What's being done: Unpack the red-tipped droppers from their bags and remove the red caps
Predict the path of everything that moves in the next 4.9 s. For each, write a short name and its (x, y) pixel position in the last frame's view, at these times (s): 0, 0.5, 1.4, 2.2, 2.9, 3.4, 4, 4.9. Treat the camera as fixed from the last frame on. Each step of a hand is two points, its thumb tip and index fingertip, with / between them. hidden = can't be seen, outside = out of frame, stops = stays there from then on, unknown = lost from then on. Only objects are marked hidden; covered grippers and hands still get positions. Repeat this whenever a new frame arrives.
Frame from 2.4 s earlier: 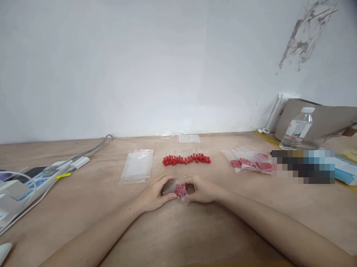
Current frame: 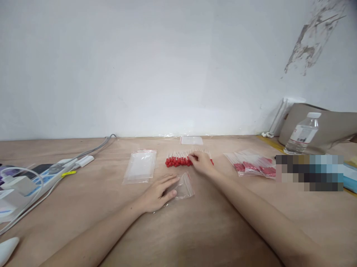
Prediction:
clear zip bag: (180, 190) (180, 193) (141, 167) stops
clear zip bag: (253, 164) (253, 164) hidden (189, 196) (188, 195) (188, 201) (187, 200) (183, 198)
left hand: (176, 191)/(181, 179) (174, 188)/(178, 179) (134, 165)/(130, 161) (185, 207)/(191, 185) (184, 201)/(190, 183) (196, 188)/(202, 188) (189, 183)/(192, 186) (186, 178)/(192, 180)
right hand: (190, 157)/(188, 160) (202, 202)/(192, 194) unknown

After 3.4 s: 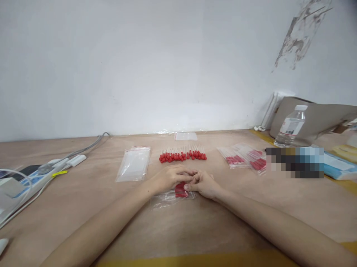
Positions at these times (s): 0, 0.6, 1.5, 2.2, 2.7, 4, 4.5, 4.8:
clear zip bag: (175, 194) (173, 193) (170, 191) (175, 185) (173, 184) stops
bunch of red-tipped droppers: hidden hidden hidden hidden (177, 185) (200, 140) (189, 154) (190, 154)
left hand: (188, 182)/(194, 182) (182, 178)/(185, 180) (178, 173)/(185, 175) (173, 194)/(178, 176) (170, 190)/(176, 176) stops
right hand: (183, 187)/(190, 190) (193, 183)/(186, 181) (194, 189)/(190, 190) (185, 181)/(176, 179) (182, 194)/(176, 184) (204, 141)/(203, 138) (189, 158)/(185, 156) (188, 175)/(187, 175)

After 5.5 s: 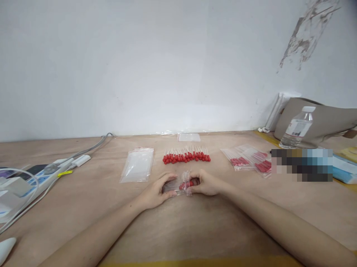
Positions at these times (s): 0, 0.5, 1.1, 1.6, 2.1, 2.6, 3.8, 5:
clear zip bag: (178, 186) (178, 188) (179, 185) (177, 187) (176, 189) (175, 187) (171, 202) (133, 168)
clear zip bag: (237, 159) (237, 159) (237, 159) (237, 159) (237, 159) (237, 159) (234, 158) (178, 209)
bunch of red-tipped droppers: (184, 185) (191, 183) (197, 174) (209, 142) (189, 153) (192, 154) (192, 155) hidden
left hand: (176, 193)/(179, 177) (176, 200)/(179, 178) (173, 197)/(179, 179) (174, 194)/(182, 188) (177, 199)/(188, 189) (178, 201)/(187, 186) (163, 178)/(160, 178) (168, 186)/(173, 172)
right hand: (186, 193)/(182, 189) (195, 188)/(189, 177) (204, 174)/(201, 169) (209, 142)/(210, 141) (186, 152)/(185, 153) (195, 149)/(191, 149) (226, 168)/(219, 165) (196, 198)/(189, 201)

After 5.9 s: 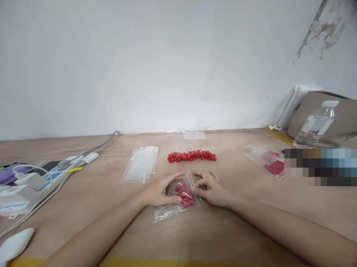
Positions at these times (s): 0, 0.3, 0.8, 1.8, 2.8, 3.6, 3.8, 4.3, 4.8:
clear zip bag: (178, 200) (178, 198) (178, 201) (176, 200) (186, 180) (190, 182) stops
red-tipped dropper: hidden hidden hidden hidden hidden (195, 175) (202, 168) (223, 146) (221, 147)
left hand: (180, 202)/(184, 173) (183, 184)/(189, 175) (192, 187)/(194, 188) (192, 185)/(189, 190) (185, 190)/(189, 168) (186, 191)/(191, 173) (186, 191)/(190, 172) unknown
right hand: (192, 190)/(194, 192) (190, 188)/(194, 192) (190, 188)/(196, 189) (194, 191)/(198, 194) (193, 182)/(188, 175) (196, 179)/(190, 177) (205, 170)/(200, 169) (220, 146)/(220, 144) (223, 149)/(218, 145)

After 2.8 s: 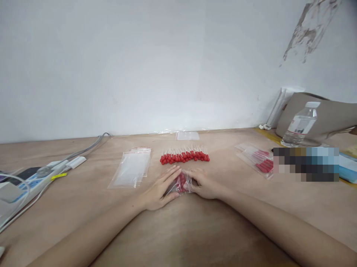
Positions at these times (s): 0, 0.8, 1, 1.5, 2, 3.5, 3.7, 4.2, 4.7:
red-tipped dropper: hidden (188, 179) (194, 171) (215, 148) (214, 149) (228, 148) stops
bunch of red-tipped droppers: hidden hidden hidden hidden hidden (188, 182) (192, 174) (216, 140) (209, 155)
right hand: (186, 186)/(182, 178) (189, 182)/(183, 180) (198, 173)/(193, 171) (213, 148)/(213, 145) (216, 150)/(211, 146) (187, 190)/(186, 186) (192, 177)/(189, 176) (220, 142)/(218, 139) (208, 156)/(205, 151)

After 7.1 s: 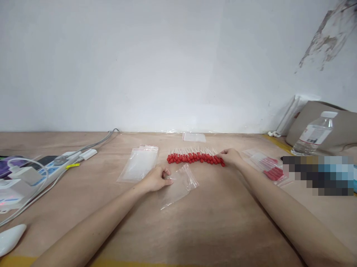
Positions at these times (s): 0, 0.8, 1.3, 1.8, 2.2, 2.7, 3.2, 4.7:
clear zip bag: (178, 187) (136, 167) (133, 166) stops
clear zip bag: (268, 165) (246, 175) (216, 187) (191, 199) (193, 200) (188, 207) (186, 206) (194, 197)
red-tipped dropper: (221, 154) hidden hidden (219, 137) stops
left hand: (173, 182)/(170, 177) (140, 162)/(138, 152) (148, 155)/(144, 152) (182, 186)/(188, 177) (186, 210)/(192, 179) (194, 190)/(203, 189) (194, 194)/(196, 195) (190, 199)/(194, 180)

